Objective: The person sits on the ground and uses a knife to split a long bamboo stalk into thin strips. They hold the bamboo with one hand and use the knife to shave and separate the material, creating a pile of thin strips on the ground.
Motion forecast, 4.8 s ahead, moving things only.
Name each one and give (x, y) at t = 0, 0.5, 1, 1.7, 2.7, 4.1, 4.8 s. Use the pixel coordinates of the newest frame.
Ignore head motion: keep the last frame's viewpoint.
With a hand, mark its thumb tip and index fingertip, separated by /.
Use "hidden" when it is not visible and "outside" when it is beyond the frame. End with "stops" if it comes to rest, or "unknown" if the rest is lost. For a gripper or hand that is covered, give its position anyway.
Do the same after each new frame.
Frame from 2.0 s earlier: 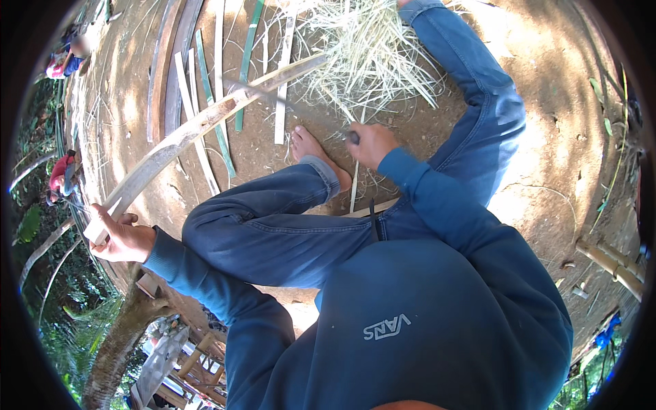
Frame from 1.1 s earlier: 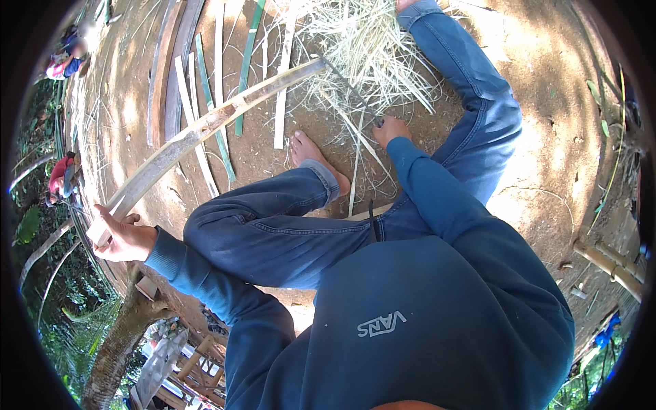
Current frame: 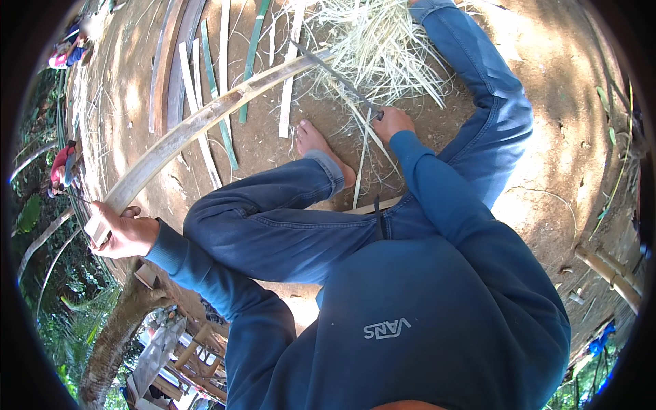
long green bamboo slat: (201, 121) (199, 121) (196, 125) (195, 128) (202, 124) (169, 136) (160, 167)
long machete knife: (336, 76) (359, 79) (269, 112) (272, 113) (310, 94) (358, 80) (363, 76)
left hand: (95, 202)/(98, 223) (97, 197)/(95, 219) (98, 205)/(98, 223) (97, 208)/(97, 228) (96, 206)/(95, 228) (93, 224)/(82, 203) (98, 241)/(103, 220)
right hand: (375, 121)/(379, 117) (380, 117)/(386, 114) (343, 142)/(349, 138) (348, 145)/(352, 139) (357, 134)/(359, 128) (379, 122)/(390, 123) (386, 123)/(394, 118)

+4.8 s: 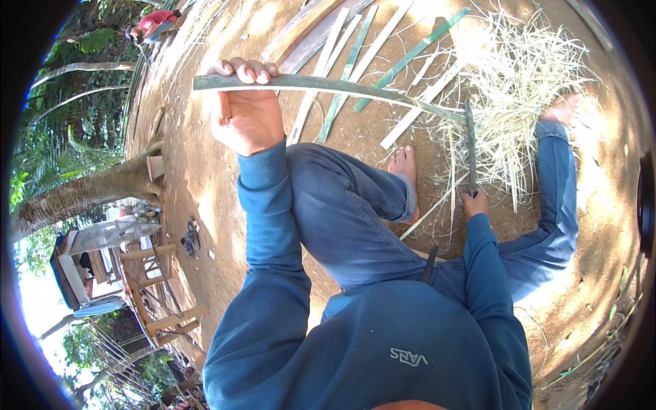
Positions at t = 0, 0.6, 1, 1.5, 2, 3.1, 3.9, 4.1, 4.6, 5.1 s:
long green bamboo slat: (333, 86) (343, 102) (353, 105) (360, 107) (362, 106) (365, 107) (368, 105) (363, 99) (355, 104) (362, 110)
long machete knife: (472, 147) (470, 146) (468, 148) (469, 147) (453, 146) (437, 135) (479, 152) (476, 153) (445, 146) (419, 123)
left hand: (204, 87)/(227, 74) (206, 98)/(224, 101) (183, 98)/(216, 114) (181, 98)/(214, 123) (176, 97)/(211, 122) (172, 101)/(209, 124) (178, 95)/(208, 117) (176, 94)/(212, 66) (156, 107)/(183, 116) (160, 108)/(191, 133)
right hand: (464, 194)/(472, 194) (462, 194)/(470, 195) (458, 192)/(467, 194) (460, 193)/(466, 194) (460, 183)/(463, 187) (465, 199)/(466, 199) (482, 200)/(486, 202) (479, 197)/(485, 202) (457, 185)/(463, 192) (453, 190)/(458, 194)

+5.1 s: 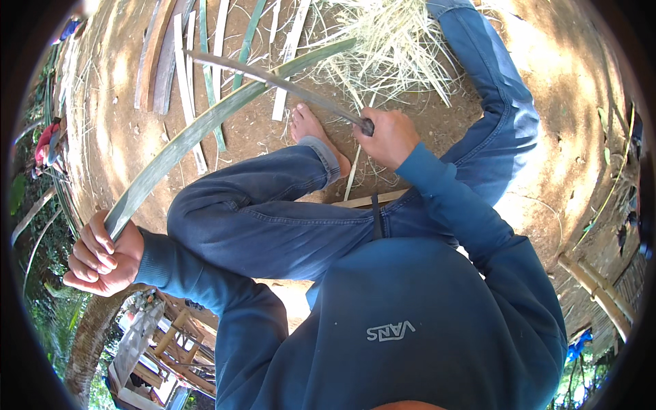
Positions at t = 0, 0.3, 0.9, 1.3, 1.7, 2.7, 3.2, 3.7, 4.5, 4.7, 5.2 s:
long machete knife: (281, 84) (288, 82) (308, 75) (373, 73) (333, 73) (340, 70) (379, 74) (342, 76) (314, 81) (355, 59) (373, 74)
left hand: (67, 277)/(93, 279) (66, 277)/(91, 279) (67, 275)/(91, 278) (66, 273)/(90, 276) (68, 270)/(91, 273) (66, 274)/(87, 275) (66, 274)/(88, 274) (68, 269)/(92, 276) (69, 276)/(96, 283) (69, 271)/(95, 277) (69, 244)/(89, 249)
right hand: (358, 128)/(368, 128) (365, 126)/(374, 127) (377, 120)/(385, 121) (403, 106)/(408, 104) (388, 116)/(391, 114) (391, 115)/(393, 110) (403, 108)/(410, 109) (382, 114)/(388, 113) (381, 123)/(388, 123) (399, 107)/(403, 105) (401, 110)/(405, 107)

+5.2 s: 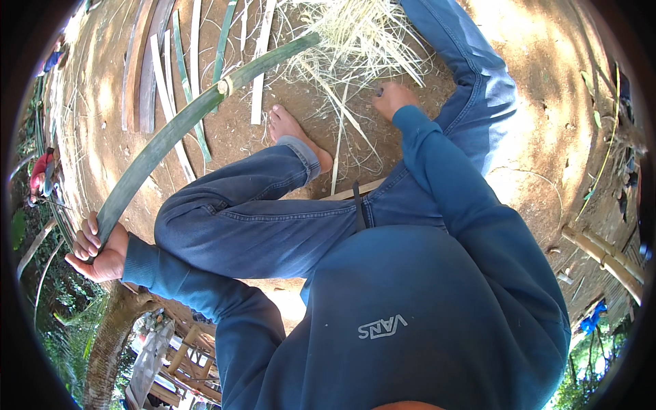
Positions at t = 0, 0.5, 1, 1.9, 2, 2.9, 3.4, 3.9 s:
long green bamboo slat: (174, 130) (179, 129) (180, 126) (169, 120) stops
long machete knife: (343, 67) (295, 79) (340, 63) (281, 83) (256, 97) (292, 74) (331, 61) (341, 59)
left hand: (68, 257)/(86, 261) (66, 263)/(87, 271) (65, 257)/(86, 266) (65, 254)/(63, 242) (62, 251)/(58, 245) (56, 243)/(68, 242) (62, 227)/(70, 238) (67, 224)/(66, 233)
right hand: (375, 98)/(380, 95) (358, 112)/(364, 110) (375, 97)/(381, 96) (336, 125)/(342, 122) (331, 128)/(341, 126) (350, 114)/(356, 112) (363, 99)/(369, 100) (365, 99)/(373, 98)

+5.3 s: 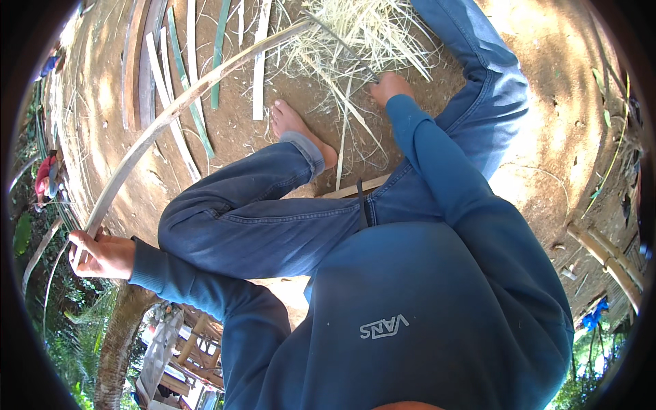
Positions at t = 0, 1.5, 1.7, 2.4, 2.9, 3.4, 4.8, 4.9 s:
long green bamboo slat: (166, 118) (167, 117) (162, 125) outside (366, 15) (65, 119) (198, 165) (198, 166)
long machete knife: (343, 45) (342, 42) (343, 44) (311, 32) (328, 24) (352, 43) (217, 122) (221, 121)
left hand: (74, 235)/(77, 248) (70, 232)/(76, 254) (70, 253)/(74, 275) unknown
right hand: (373, 86)/(382, 87) (372, 84)/(383, 88) (370, 85)/(381, 90) (284, 124)/(278, 113) (292, 113)/(285, 101) (375, 86)/(387, 93) (312, 132)/(323, 127) (313, 130)/(324, 124)

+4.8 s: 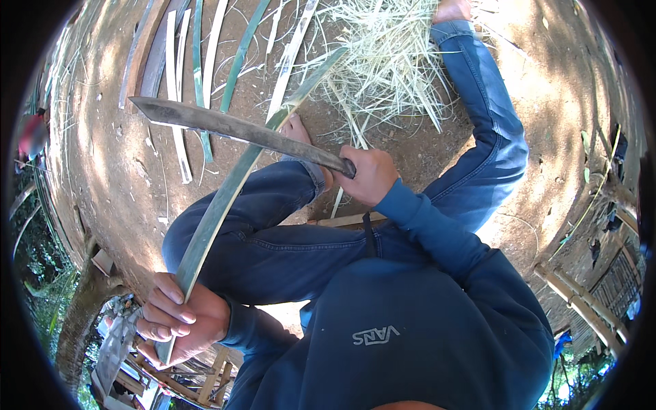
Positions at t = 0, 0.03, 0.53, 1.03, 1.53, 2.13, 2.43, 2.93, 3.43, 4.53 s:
long green bamboo slat: (236, 179) (235, 181) (244, 165) (244, 171) (247, 166) (240, 160) (236, 157) (233, 152) (225, 139) (218, 161)
long machete knife: (244, 130) (248, 130) (280, 97) (278, 108) (283, 98) (313, 78) (328, 68) (343, 65) (369, 71) (284, 108)
left hand: (142, 345)/(169, 335) (142, 345)/(168, 336) (142, 344)/(168, 333) (146, 351)/(171, 338) (148, 357)/(172, 343) (135, 348)/(159, 339) (129, 344)/(153, 337) (121, 340)/(143, 332) (100, 313)/(119, 310) (111, 310)/(130, 316)
right hand: (339, 165)/(350, 162) (340, 162)/(351, 159) (351, 153)/(359, 151) (354, 150)/(364, 148) (358, 144)/(364, 141) (369, 124)/(373, 124) (374, 117)/(376, 117) (379, 112)/(384, 111) (383, 113)/(388, 115) (353, 152)/(360, 149)

